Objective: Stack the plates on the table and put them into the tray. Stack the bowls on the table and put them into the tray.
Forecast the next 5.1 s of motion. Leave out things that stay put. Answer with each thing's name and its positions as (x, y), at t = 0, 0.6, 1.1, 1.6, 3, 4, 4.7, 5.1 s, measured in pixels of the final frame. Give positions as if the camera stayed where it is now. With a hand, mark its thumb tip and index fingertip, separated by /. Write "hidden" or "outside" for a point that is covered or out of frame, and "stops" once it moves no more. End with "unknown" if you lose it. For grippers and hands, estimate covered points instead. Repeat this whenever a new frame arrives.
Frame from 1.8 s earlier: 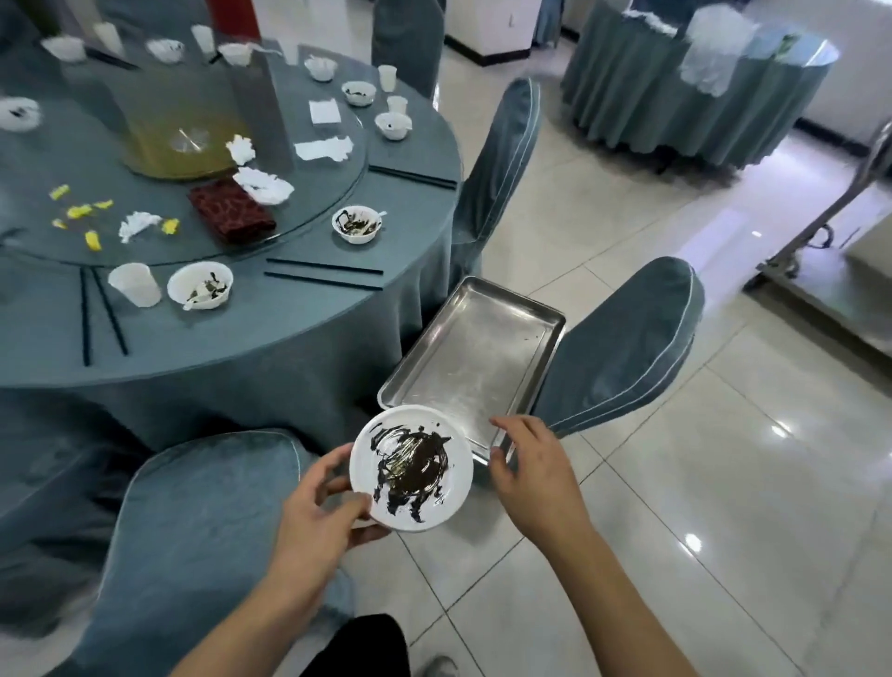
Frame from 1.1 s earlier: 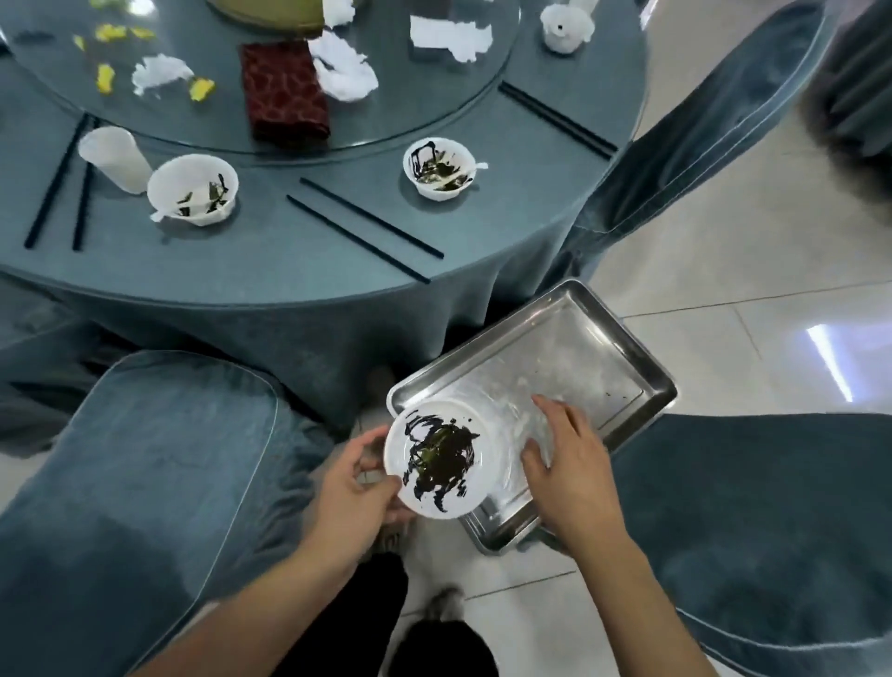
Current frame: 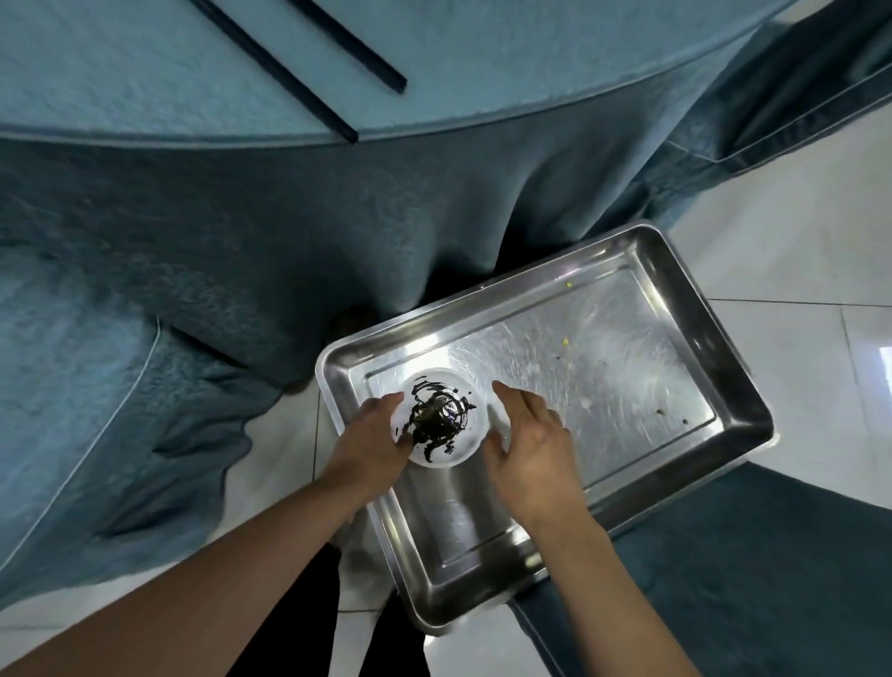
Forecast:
left hand: (410, 435)/(401, 393) (243, 474)/(268, 360) unknown
right hand: (490, 436)/(500, 382) (435, 421)/(444, 307) unknown

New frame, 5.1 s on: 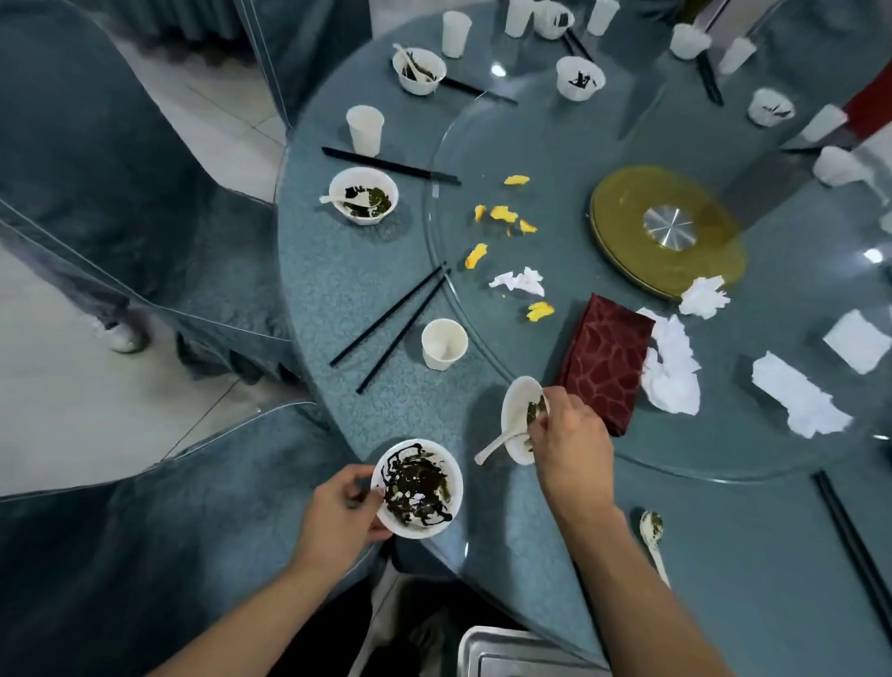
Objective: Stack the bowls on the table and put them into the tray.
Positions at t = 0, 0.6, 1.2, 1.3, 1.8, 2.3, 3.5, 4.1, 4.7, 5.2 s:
white bowl with dark sauce streaks: (417, 487) (425, 480) (425, 483) (425, 484) (350, 606) outside outside outside outside (134, 31)
white bowl with green leftovers: (524, 420) (563, 427) (427, 478) (426, 479) (357, 583) outside outside outside outside (158, 61)
left hand: (379, 496)/(384, 481) (387, 483)/(392, 466) (394, 483)/(397, 457) (390, 486)/(395, 457) (313, 618)/(310, 566) outside outside outside outside (121, 48)/(134, 4)
right hand: (545, 422)/(547, 410) (592, 430)/(592, 416) (467, 472)/(470, 459) (470, 481)/(466, 464) (417, 584)/(406, 563) outside/(188, 660) outside outside (101, 178)/(131, 166) (347, 201)/(368, 224)

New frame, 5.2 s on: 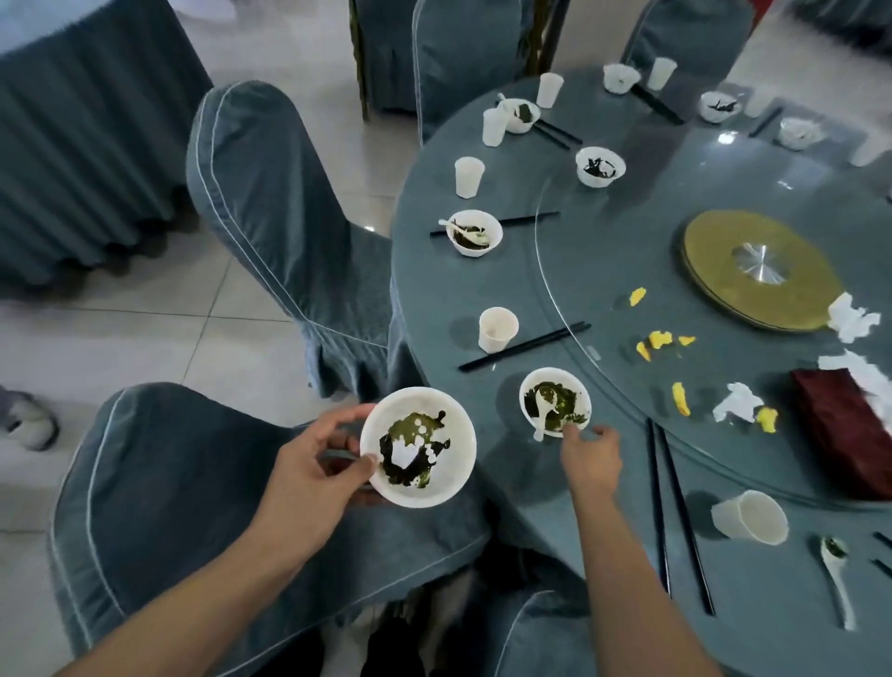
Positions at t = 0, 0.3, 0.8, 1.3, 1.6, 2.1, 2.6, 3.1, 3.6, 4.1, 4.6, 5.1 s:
white bowl with dark sauce streaks: (417, 448) (428, 424) (437, 438) (461, 445) (414, 421) (208, 424) outside outside (109, 196) (212, 134) (317, 125) (364, 137)
white bowl with green leftovers: (418, 447) (428, 422) (437, 437) (462, 444) (414, 420) (209, 421) outside outside (109, 195) (213, 134) (318, 125) (364, 137)
white bowl with green leftovers: (555, 402) (555, 402) (600, 415) (619, 416) (465, 390) (233, 411) outside outside (135, 210) (228, 148) (325, 140) (368, 150)
white soup spoon: (542, 415) (547, 417) (566, 426) (569, 441) stops
left hand: (379, 461)/(382, 413) (392, 436)/(397, 391) (401, 450)/(408, 405) (425, 456)/(430, 412) (384, 437)/(384, 394) (171, 455)/(149, 403) outside outside (73, 205)/(82, 168) (192, 134)/(206, 105) (299, 122)/(315, 98) (345, 132)/(364, 113)
right hand: (572, 428)/(592, 434) (580, 418)/(588, 413) (615, 423)/(619, 415) (663, 427)/(666, 420) (516, 399)/(513, 386) (274, 399)/(257, 380) outside (4, 302)/(32, 290) (209, 231)/(226, 210) (297, 203)/(319, 193) (405, 226)/(430, 225) (465, 242)/(472, 249)

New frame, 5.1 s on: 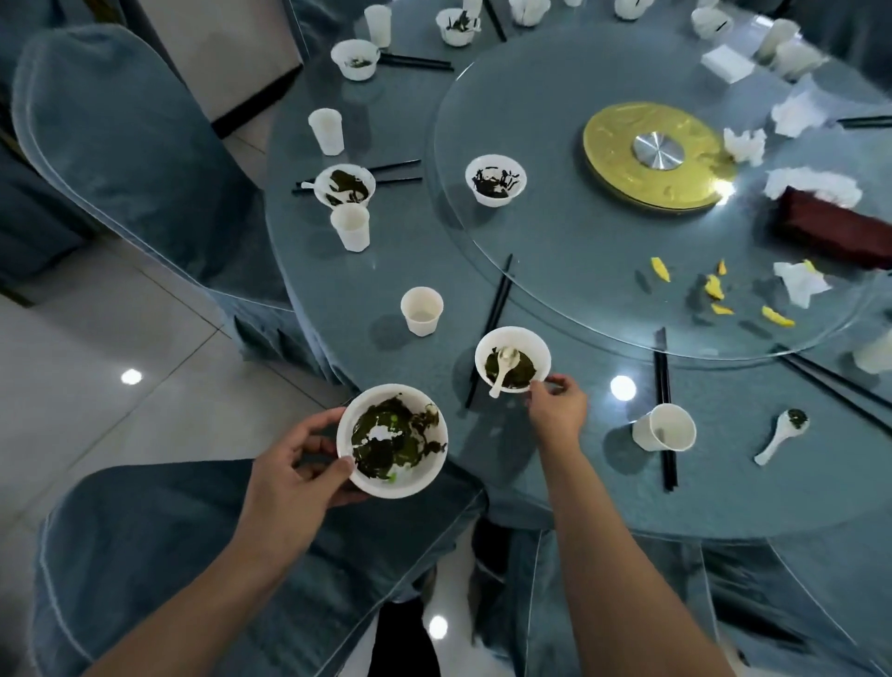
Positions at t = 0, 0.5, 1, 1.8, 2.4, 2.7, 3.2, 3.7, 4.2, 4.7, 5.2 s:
white bowl with dark sauce streaks: (392, 441) (412, 437) (403, 427) (66, 458) (7, 314) (70, 216) (162, 150) (233, 114) (299, 114) (358, 132) (429, 137)
white bowl with green leftovers: (392, 441) (412, 435) (403, 427) (68, 456) (7, 313) (70, 215) (162, 149) (234, 113) (300, 113) (359, 132) (430, 136)
white bowl with green leftovers: (393, 440) (412, 435) (404, 425) (68, 454) (7, 311) (70, 215) (162, 149) (234, 113) (300, 113) (359, 132) (430, 136)
white bowl with green leftovers: (513, 360) (565, 359) (499, 352) (80, 448) (17, 311) (80, 217) (167, 151) (237, 116) (302, 117) (360, 132) (430, 134)
white soup spoon: (503, 370) (521, 383) stops
white bowl with green leftovers: (344, 187) (344, 187) (344, 187) (344, 187) (344, 187) (344, 187) (344, 187) (344, 187) (354, 180) (414, 142) (444, 118)
white soup spoon: (328, 190) (328, 190) (328, 190) (328, 190) (328, 190) (328, 190) (328, 190) (328, 190) (343, 194) (371, 211) (371, 211)
left hand: (356, 463)/(353, 417) (373, 453)/(373, 407) (369, 443)/(363, 400) (4, 481)/(6, 425) outside (26, 224)/(34, 187) (130, 148)/(144, 120) (206, 110)/(221, 88) (273, 112)/(284, 89) (334, 130)/(348, 111) (410, 136)/(420, 125)
right hand: (532, 384)/(540, 381) (585, 369)/(584, 354) (550, 373)/(548, 361) (145, 440)/(138, 421) (71, 296)/(77, 289) (168, 222)/(187, 216) (260, 211)/(286, 204) (335, 169)/(354, 170) (377, 179)/(377, 180) (422, 158)/(425, 151) (461, 138)/(463, 131)

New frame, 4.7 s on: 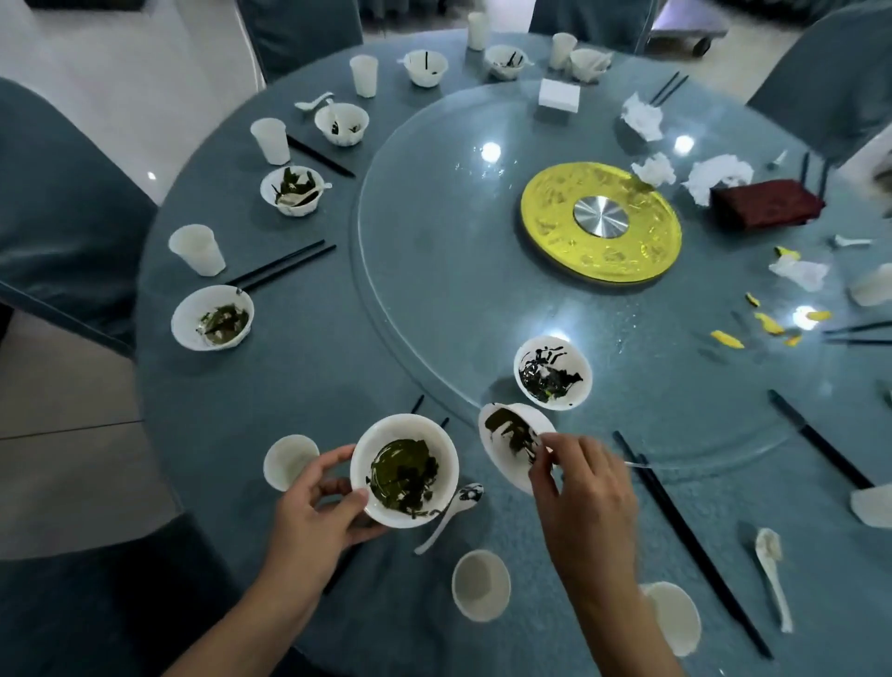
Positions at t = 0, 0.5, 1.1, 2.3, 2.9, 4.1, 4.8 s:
white bowl with dark sauce streaks: (404, 472) (453, 383) (463, 379) (466, 387) (286, 523) outside outside
white bowl with green leftovers: (404, 470) (453, 382) (463, 378) (465, 385) (286, 521) outside outside
white bowl with green leftovers: (404, 470) (453, 381) (463, 378) (465, 385) (286, 521) outside outside
white bowl with green leftovers: (404, 469) (453, 380) (463, 378) (465, 385) (286, 521) outside outside
white bowl with green leftovers: (519, 445) (487, 367) (464, 376) (465, 385) (290, 515) outside outside
white bowl with dark leftovers: (552, 373) (552, 373) (552, 374) (462, 386) (299, 504) outside outside
left hand: (367, 497)/(364, 455) (432, 400)/(423, 374) (436, 396)/(431, 369) (438, 407)/(431, 374) (244, 569)/(220, 520) outside outside
right hand: (546, 457)/(549, 451) (530, 379)/(532, 372) (580, 385)/(603, 386) (528, 393)/(532, 372) (416, 485)/(409, 448) outside outside

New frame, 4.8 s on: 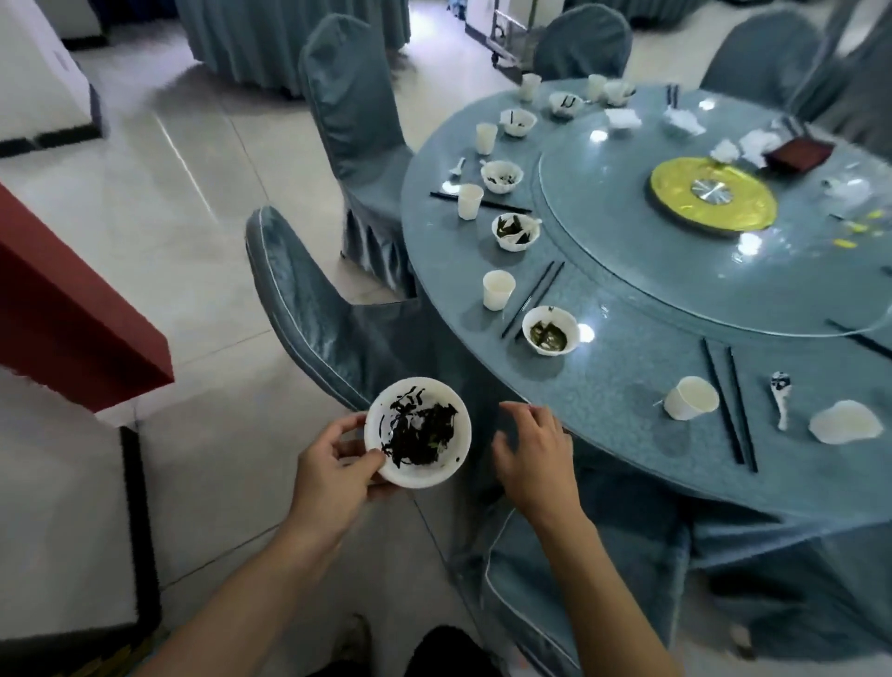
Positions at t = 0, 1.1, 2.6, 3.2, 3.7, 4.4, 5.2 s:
white bowl with dark sauce streaks: (417, 434) (476, 329) (411, 257) (327, 202) (388, 204) (428, 215) (429, 213)
white bowl with green leftovers: (417, 433) (476, 328) (412, 257) (327, 201) (389, 204) (429, 215) (430, 213)
white bowl with green leftovers: (417, 433) (476, 328) (412, 257) (327, 201) (389, 204) (429, 215) (430, 213)
white bowl with green leftovers: (417, 433) (476, 328) (412, 257) (327, 201) (389, 204) (429, 215) (430, 213)
white bowl with green leftovers: (417, 433) (476, 327) (412, 257) (327, 201) (389, 204) (429, 215) (430, 213)
white bowl with dark leftovers: (418, 431) (476, 327) (412, 257) (327, 201) (389, 204) (429, 214) (430, 213)
white bowl with green leftovers: (551, 331) (550, 331) (415, 258) (331, 203) (390, 206) (430, 216) (431, 213)
white bowl with green leftovers: (516, 232) (516, 232) (516, 232) (516, 232) (516, 232) (510, 224) (504, 199)
white soup spoon: (521, 235) (521, 235) (521, 235) (521, 235) (521, 235) (504, 216) (494, 180)
left hand: (383, 457)/(378, 418) (454, 332)/(457, 314) (391, 258)/(395, 237) (310, 198)/(318, 182) (374, 200)/(384, 187) (415, 211)/(423, 202) (417, 207)/(426, 200)
right hand: (498, 435)/(502, 407) (559, 350)/(566, 352) (461, 291)/(476, 276) (371, 245)/(391, 233) (439, 236)/(460, 233) (511, 224)/(521, 226) (511, 199)/(520, 194)

